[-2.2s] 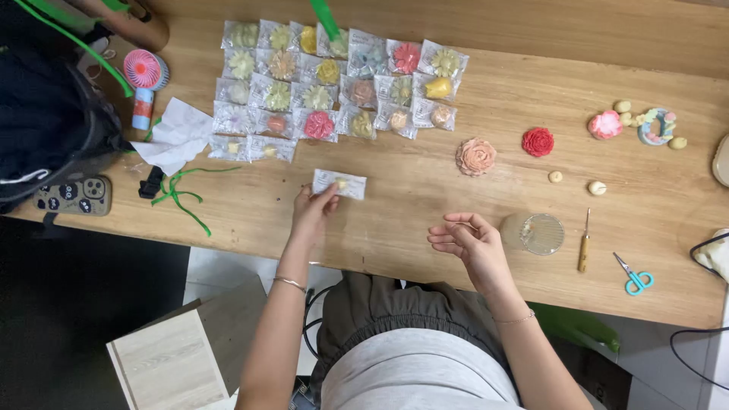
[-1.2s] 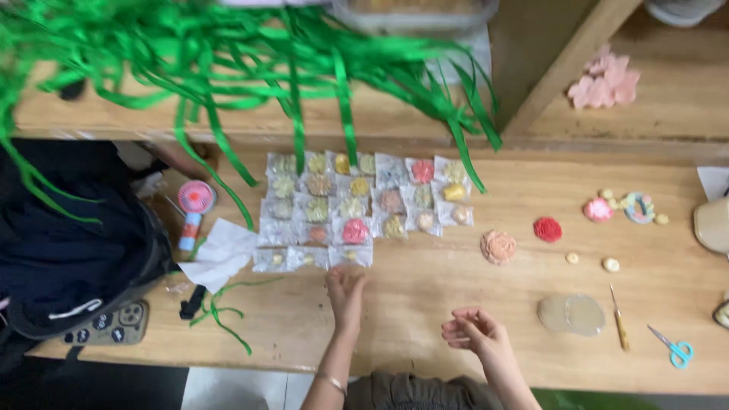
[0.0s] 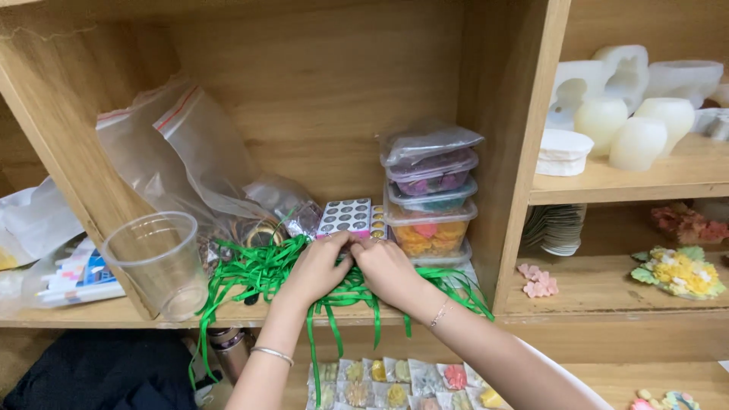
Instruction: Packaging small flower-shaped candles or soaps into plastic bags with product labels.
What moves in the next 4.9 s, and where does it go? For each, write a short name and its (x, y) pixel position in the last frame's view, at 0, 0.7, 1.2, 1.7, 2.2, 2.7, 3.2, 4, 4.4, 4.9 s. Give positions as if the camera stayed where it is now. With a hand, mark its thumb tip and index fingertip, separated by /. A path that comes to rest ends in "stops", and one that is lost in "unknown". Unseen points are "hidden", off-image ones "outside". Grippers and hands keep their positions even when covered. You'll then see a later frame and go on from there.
clear plastic bag with printed label: hidden hidden hidden (436, 306) outside outside outside outside outside outside
left hand: (352, 255)/(354, 239) (355, 266)/(353, 244) (353, 253)/(351, 234) (343, 238)/(341, 234) outside/(439, 386) outside outside outside outside outside
right hand: (369, 261)/(360, 249) (363, 259)/(359, 249) (363, 249)/(359, 241) (479, 298)/(487, 273) outside outside outside outside outside outside

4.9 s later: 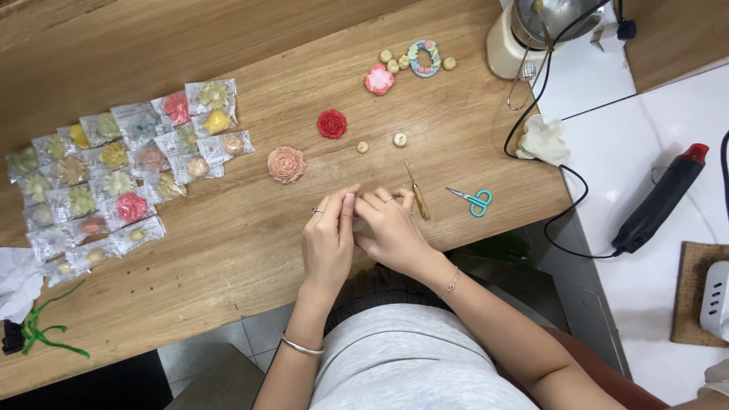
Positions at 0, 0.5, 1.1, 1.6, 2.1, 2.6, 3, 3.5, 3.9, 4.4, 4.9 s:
clear plastic bag with printed label: (358, 225) (364, 224) (372, 221) (363, 222) (360, 221) (336, 246) (299, 258) (301, 258) (305, 251) (290, 218) (308, 230)
small pale yellow bud candle: (449, 64) (449, 64) (449, 64) (449, 64) (437, 89) (401, 104) (347, 151) (324, 156) (337, 143) (319, 174) (298, 212)
left hand: (348, 197)/(354, 190) (369, 217)/(370, 192) (382, 272)/(375, 187) (381, 245)/(358, 180) (377, 243)/(357, 178) (352, 267)/(329, 208) (315, 279)/(293, 222) (314, 282)/(297, 223) (316, 274)/(299, 218) (306, 212)/(294, 184) (321, 215)/(323, 194)
right hand: (356, 238)/(348, 206) (361, 248)/(352, 208) (388, 267)/(351, 239) (443, 77)/(460, 48) (423, 105)/(435, 98) (408, 133)/(414, 107) (372, 167)/(380, 133) (356, 177)/(360, 147) (382, 138)/(354, 141) (344, 190)/(355, 162) (335, 219)/(339, 196)

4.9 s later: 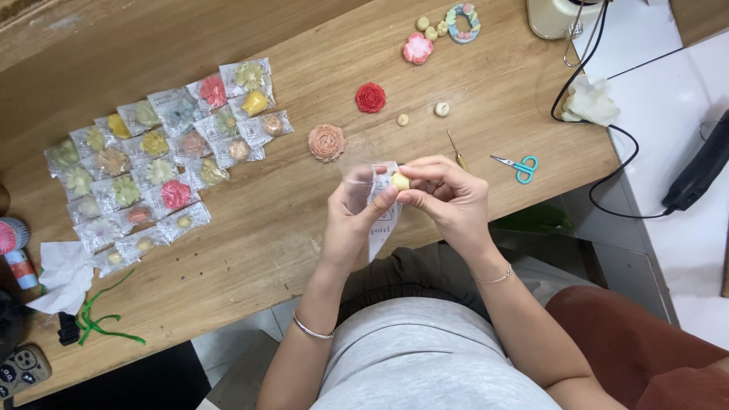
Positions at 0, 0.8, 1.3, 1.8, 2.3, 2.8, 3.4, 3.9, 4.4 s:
clear plastic bag with printed label: (376, 207) (380, 201) (381, 199) (342, 218) (338, 235) (335, 242) (336, 242) (340, 240) (343, 233)
small pale yellow bud candle: (400, 181) (396, 168) (403, 166) (412, 156) (378, 172) (369, 196) (387, 188) (396, 182) (395, 146)
left hand: (390, 191)/(387, 170) (398, 183)/(388, 164) (401, 182)/(389, 174) (356, 206)/(337, 186) (354, 230)/(331, 201) (349, 239)/(331, 211) (350, 238)/(336, 213) (356, 236)/(338, 212) (357, 228)/(337, 207)
right hand: (403, 195)/(406, 171) (411, 164)/(399, 159) (412, 166)/(401, 165) (429, 164)/(420, 147) (394, 182)/(404, 145) (393, 197)/(403, 162) (421, 179)/(411, 155) (418, 180)/(414, 153) (424, 141)/(397, 134)

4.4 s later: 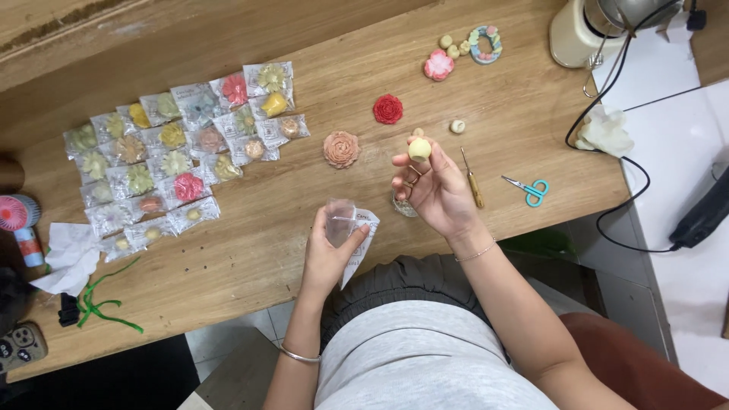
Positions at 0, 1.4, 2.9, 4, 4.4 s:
clear plastic bag with printed label: (352, 233) (366, 227) (359, 225) (402, 217) (413, 215)
small pale yellow bud candle: (419, 149) (414, 173) (388, 184) (392, 209) (392, 213)
left hand: (366, 229)/(348, 207) (382, 223)/(366, 201) (383, 243)/(323, 179) (388, 215)/(391, 193) (414, 216)/(404, 184)
right hand: (440, 148)/(414, 139) (413, 188)/(415, 156) (389, 198)/(393, 173) (403, 221)/(397, 197) (412, 230)/(398, 200)

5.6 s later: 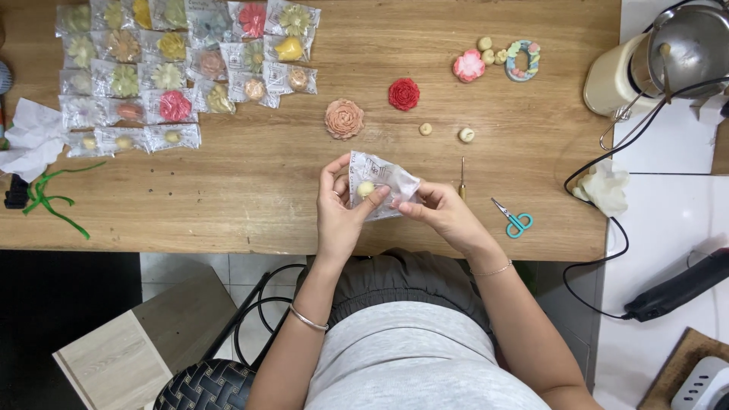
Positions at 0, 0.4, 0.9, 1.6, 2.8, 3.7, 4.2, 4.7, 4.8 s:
clear plastic bag with printed label: (380, 186) (389, 188) (424, 208) (420, 205) (334, 194) (310, 204) (353, 204) (407, 204) (410, 201)
small pale yellow bud candle: (366, 189) (368, 196) hidden hidden (348, 214) (293, 223) (330, 207) (378, 197) (381, 193)
left hand: (385, 190)/(355, 156) (387, 194)/(352, 158) (418, 207)/(422, 195) (407, 188)/(410, 189) (331, 222)/(331, 175) (288, 217)/(298, 159) (336, 214)/(340, 164) (382, 201)/(380, 170) (387, 198)/(383, 171)
right hand: (401, 208)/(394, 205) (444, 181)/(441, 189) (442, 195)/(447, 188) (443, 210)/(443, 182) (364, 191)/(359, 197) (317, 211)/(323, 191) (390, 230)/(393, 230) (425, 229)/(419, 217) (429, 228)/(419, 219)

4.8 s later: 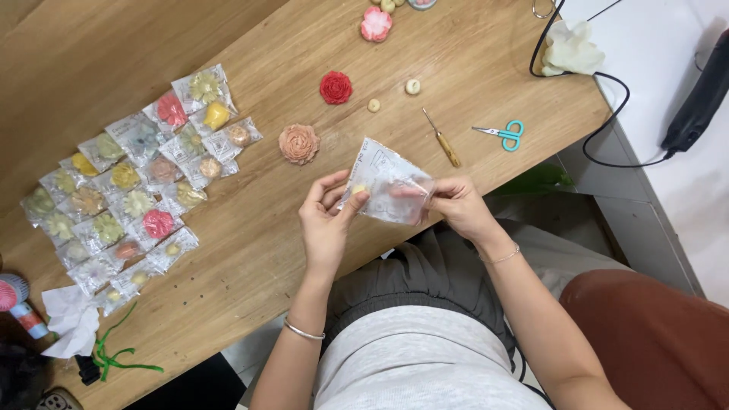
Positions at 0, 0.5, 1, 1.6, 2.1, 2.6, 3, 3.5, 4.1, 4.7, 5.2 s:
clear plastic bag with printed label: (388, 183) (403, 175) (412, 182) (358, 214) (310, 246) (279, 249) (277, 247) (316, 227) (359, 206) (384, 197) (346, 200)
small pale yellow bud candle: (359, 191) (380, 185) (391, 191) (345, 216) (296, 244) (263, 244) (257, 249) (298, 232) (340, 224) (346, 222) (351, 220)
left hand: (365, 193)/(349, 172) (392, 183)/(373, 164) (401, 194)/(386, 178) (352, 234)/(340, 211) (294, 255)/(303, 240) (269, 256)/(266, 237) (272, 260)/(276, 242) (309, 237)/(309, 216) (324, 225)/(340, 209) (374, 203)/(377, 180) (331, 196)/(331, 187)
right hand: (419, 197)/(406, 194) (417, 192)/(406, 175) (405, 199)/(392, 180) (353, 231)/(351, 207) (302, 259)/(304, 237) (287, 268)/(276, 244) (287, 264)/(273, 249) (336, 248)/(345, 247) (400, 185)/(411, 182) (396, 175)/(400, 156) (363, 195)/(355, 175)

